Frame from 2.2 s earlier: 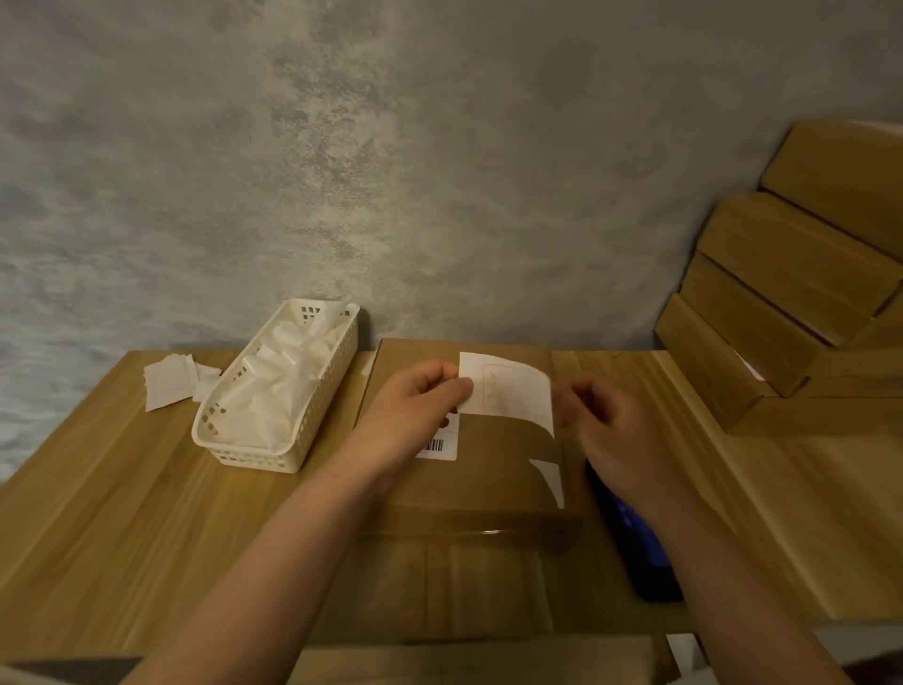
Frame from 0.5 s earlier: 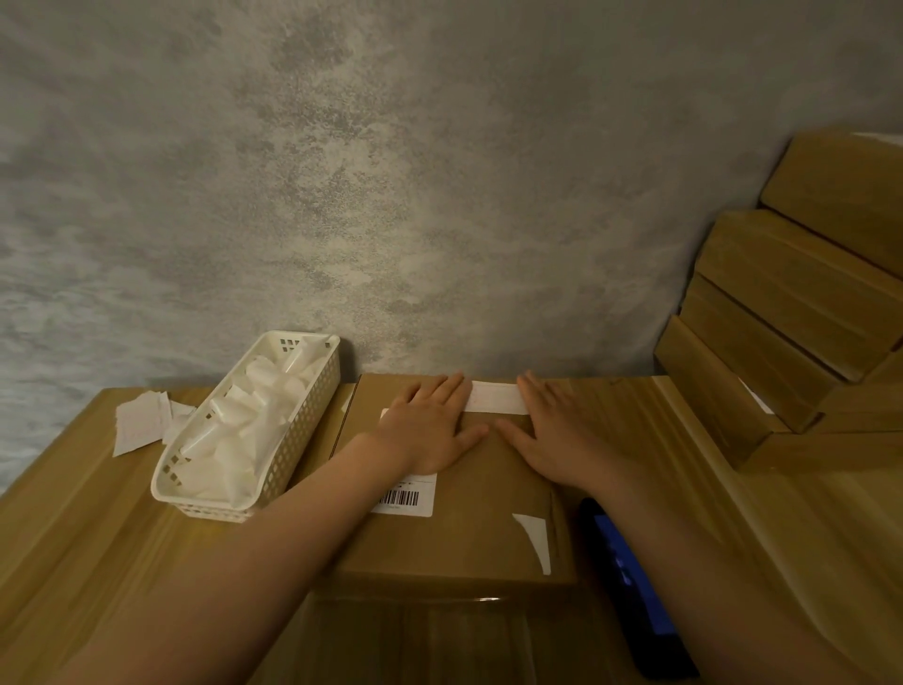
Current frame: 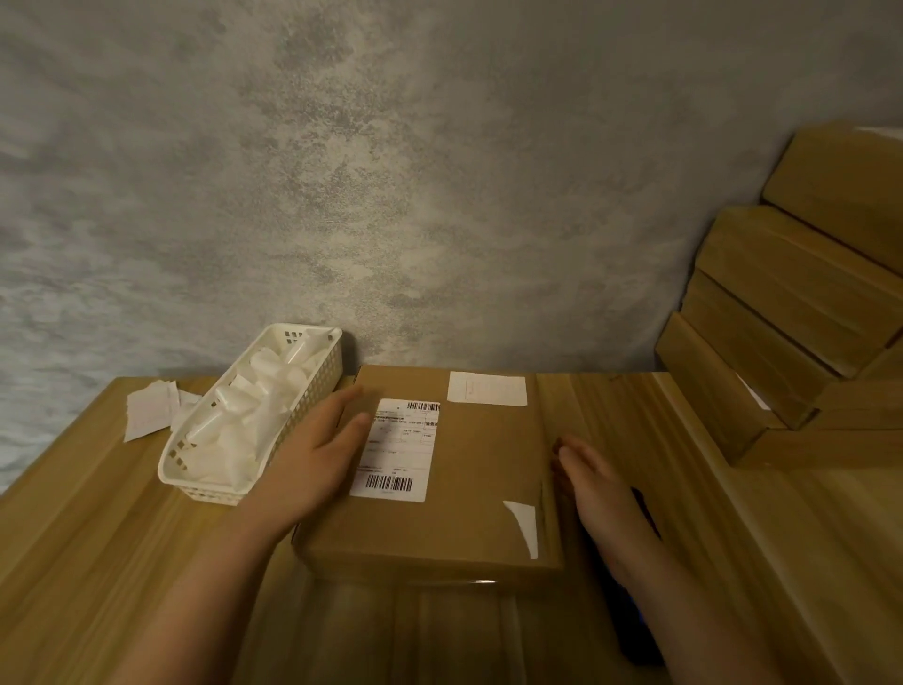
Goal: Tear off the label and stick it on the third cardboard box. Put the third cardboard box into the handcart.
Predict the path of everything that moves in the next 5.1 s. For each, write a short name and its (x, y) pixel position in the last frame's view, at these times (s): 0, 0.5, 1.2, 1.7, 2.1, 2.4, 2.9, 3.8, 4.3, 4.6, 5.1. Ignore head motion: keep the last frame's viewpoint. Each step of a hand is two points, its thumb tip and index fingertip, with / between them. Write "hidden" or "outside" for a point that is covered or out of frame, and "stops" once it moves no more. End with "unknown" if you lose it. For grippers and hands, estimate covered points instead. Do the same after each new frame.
cardboard box with a triangular sticker remnant: (437, 469) (437, 468) (166, 538) outside outside outside outside outside outside outside outside
white adhesive label: (487, 388) (489, 384) (214, 367) outside outside outside outside outside outside stops
left hand: (368, 410)/(365, 380) (350, 446)/(340, 436) outside/(8, 595) unknown
right hand: (561, 443)/(558, 430) (558, 463)/(543, 457) (347, 485)/(305, 505) outside outside outside outside outside outside outside outside

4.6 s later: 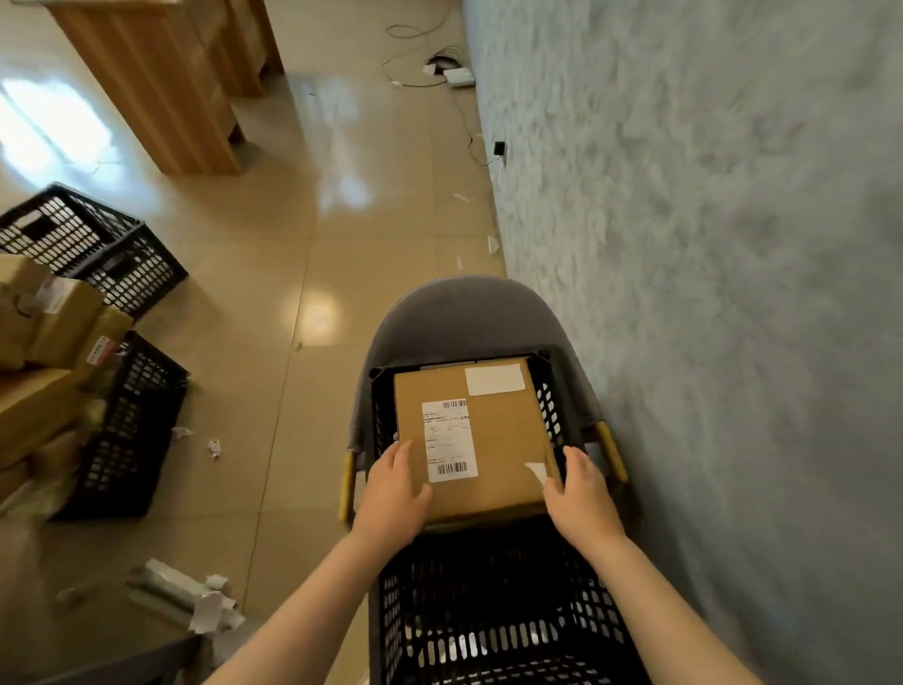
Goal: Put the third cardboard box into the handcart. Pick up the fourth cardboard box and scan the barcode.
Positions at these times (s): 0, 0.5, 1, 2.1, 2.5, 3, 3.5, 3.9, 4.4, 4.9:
left hand: (430, 480)/(407, 435) (568, 684)/(601, 626) unknown
right hand: (548, 474)/(566, 444) outside unknown

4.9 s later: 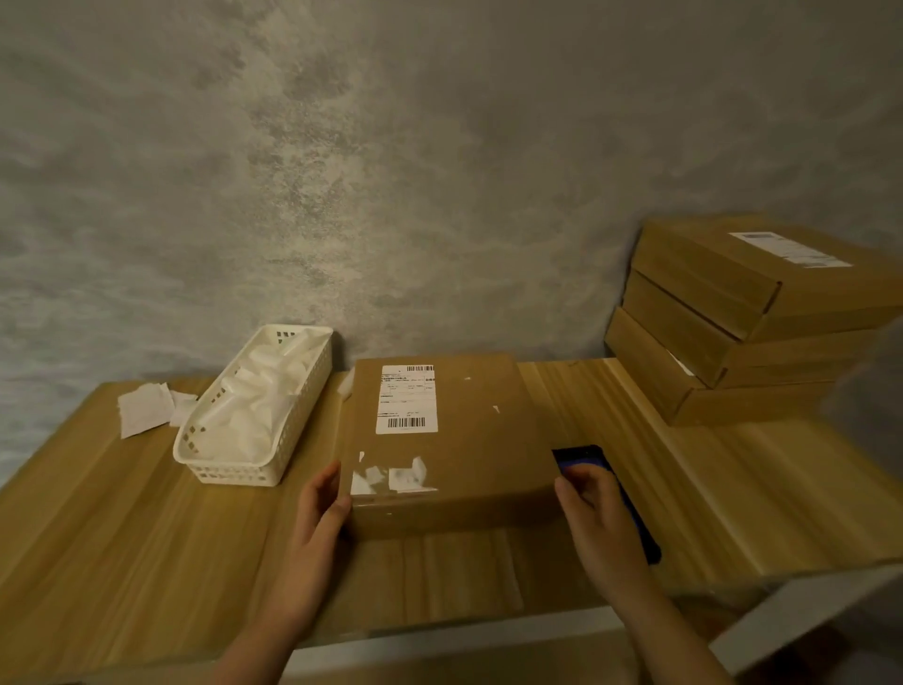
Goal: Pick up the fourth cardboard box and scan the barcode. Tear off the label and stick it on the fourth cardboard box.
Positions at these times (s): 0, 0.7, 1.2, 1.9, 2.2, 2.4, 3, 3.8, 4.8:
black handheld barcode scanner: (607, 501) (595, 501) (598, 439) (492, 470) (492, 476) (490, 481) (601, 459) (608, 511) hidden
white adhesive label with red stamp: hidden hidden hidden hidden hidden hidden hidden (152, 426) (119, 399)
left hand: (353, 488)/(346, 457) (329, 494)/(339, 469) (330, 496)/(343, 472) (328, 499)/(347, 473) (329, 497)/(347, 473) (329, 498)/(347, 473) (328, 496)/(347, 474) (313, 513)/(323, 489) (137, 427)/(144, 430)
right hand: (557, 480)/(564, 470) (567, 535)/(592, 458) (575, 462)/(609, 409) (467, 497)/(494, 434) (469, 506)/(494, 440) (469, 513)/(494, 446) (576, 490)/(616, 451) (579, 486)/(608, 446) (277, 399)/(294, 371)

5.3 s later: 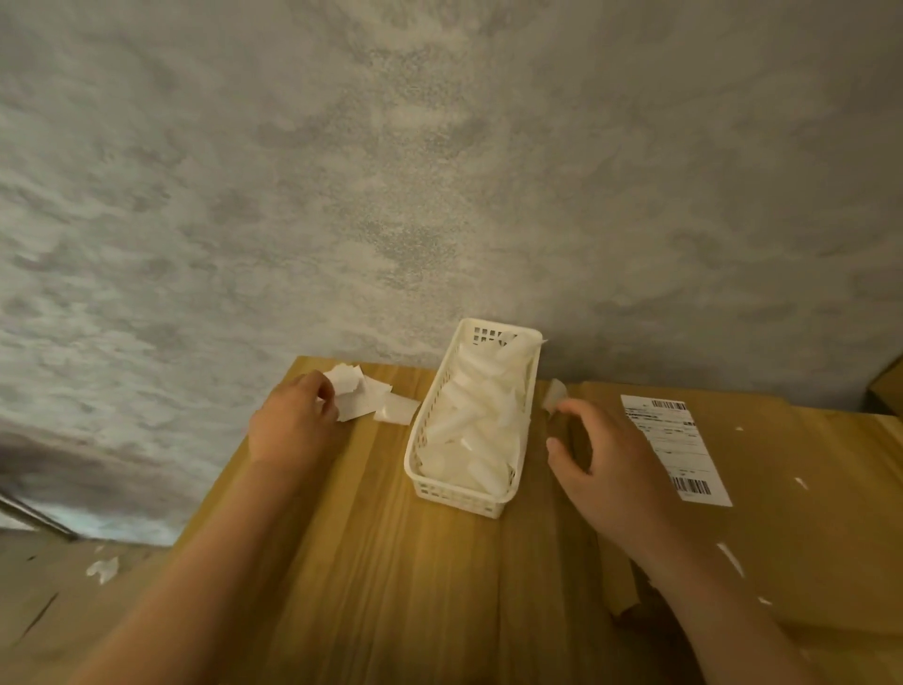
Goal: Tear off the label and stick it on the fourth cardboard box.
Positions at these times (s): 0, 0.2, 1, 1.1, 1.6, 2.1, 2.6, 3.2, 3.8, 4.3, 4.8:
white adhesive label with red stamp: (340, 380) (338, 375) (884, 534) outside outside outside outside outside (762, 461) (852, 456) (899, 498)
label backing paper: hidden hidden hidden hidden hidden hidden hidden hidden (655, 485) (495, 411) (560, 436)
left hand: (327, 398)/(326, 397) (342, 366)/(345, 362) (728, 521)/(736, 483) (722, 518)/(743, 514) (762, 549)/(775, 559) (760, 552)/(777, 564) (763, 561)/(786, 575) (817, 585)/(814, 581) (560, 489)/(550, 496) (470, 384)/(455, 399) (750, 469)/(752, 483)
right hand: (546, 435)/(554, 398) (590, 437)/(591, 403) (831, 520)/(812, 493) (856, 522)/(837, 492) (869, 522)/(865, 488) (861, 523)/(853, 492) (876, 533)/(878, 507) (815, 585)/(785, 559) (808, 459)/(785, 460) (878, 459)/(857, 461) (867, 504)/(849, 502)

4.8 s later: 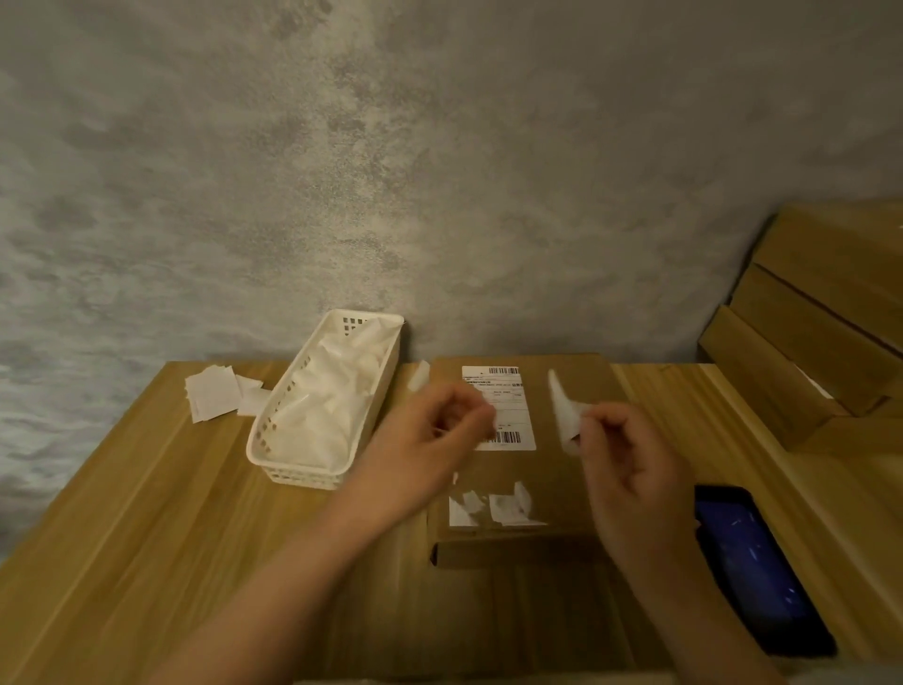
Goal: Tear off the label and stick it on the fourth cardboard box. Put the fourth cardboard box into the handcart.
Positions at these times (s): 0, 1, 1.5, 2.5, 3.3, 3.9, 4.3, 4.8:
cardboard box with torn sticker scraps: (532, 459) (532, 459) (532, 459) (549, 458) (302, 553) outside outside outside
white adhesive label with red stamp: (567, 412) (615, 489) (608, 490) (603, 492) (423, 598) outside outside outside
left hand: (492, 408)/(497, 420) (585, 469)/(569, 477) (588, 474)/(561, 457) (432, 459)/(446, 461) (73, 618)/(205, 576) unknown
right hand: (582, 425)/(571, 425) (648, 471)/(658, 495) (633, 475)/(654, 490) (670, 470)/(639, 464) (482, 507)/(425, 508) outside outside outside

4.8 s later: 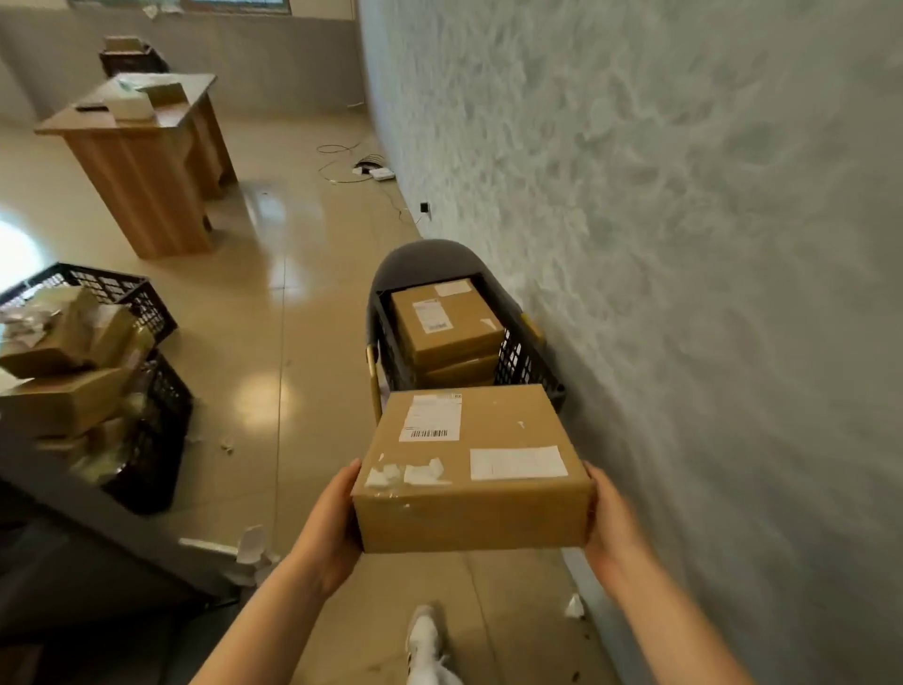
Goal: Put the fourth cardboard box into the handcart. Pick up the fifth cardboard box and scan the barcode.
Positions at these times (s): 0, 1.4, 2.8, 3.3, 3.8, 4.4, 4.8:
cardboard box with torn sticker scraps: (471, 466) (474, 351) (496, 346) hidden hidden hidden hidden
left hand: (366, 464)/(398, 465) (441, 371)/(427, 384) (647, 428)/(660, 425) unknown
right hand: (580, 464)/(550, 466) (511, 361)/(510, 363) (772, 532)/(793, 523) unknown

